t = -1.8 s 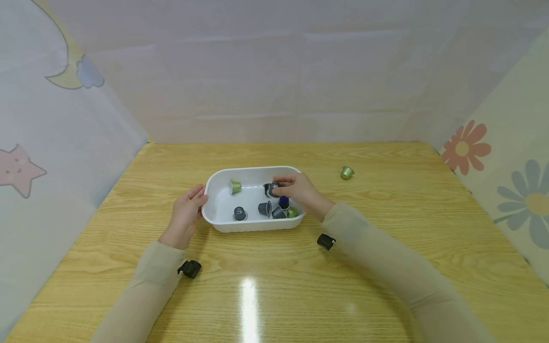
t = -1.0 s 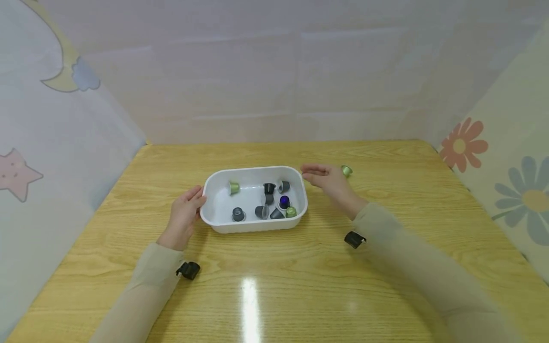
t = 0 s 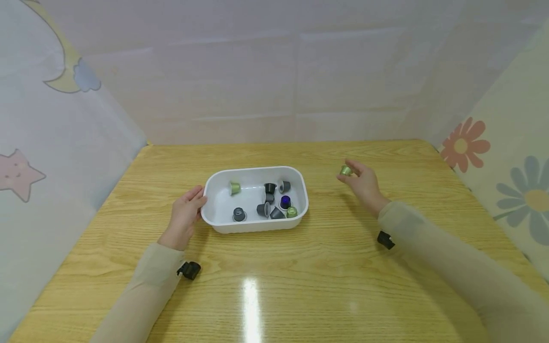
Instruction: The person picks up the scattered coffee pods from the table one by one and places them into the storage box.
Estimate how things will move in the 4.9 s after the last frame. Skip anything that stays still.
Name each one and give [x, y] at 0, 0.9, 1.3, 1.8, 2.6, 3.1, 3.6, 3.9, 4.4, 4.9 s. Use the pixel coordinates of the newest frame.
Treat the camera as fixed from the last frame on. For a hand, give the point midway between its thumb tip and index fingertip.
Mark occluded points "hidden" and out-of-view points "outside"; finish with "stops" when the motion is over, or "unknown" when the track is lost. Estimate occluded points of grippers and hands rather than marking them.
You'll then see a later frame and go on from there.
green coffee pod: [347, 171] [345, 172] [345, 171] [346, 171] [353, 168] [352, 169] [349, 169] [343, 169] [330, 169] [317, 169]
right hand: [348, 166] [351, 168] [349, 168] [348, 171] [356, 167] [354, 166] [351, 165] [344, 165] [332, 166] [318, 166]

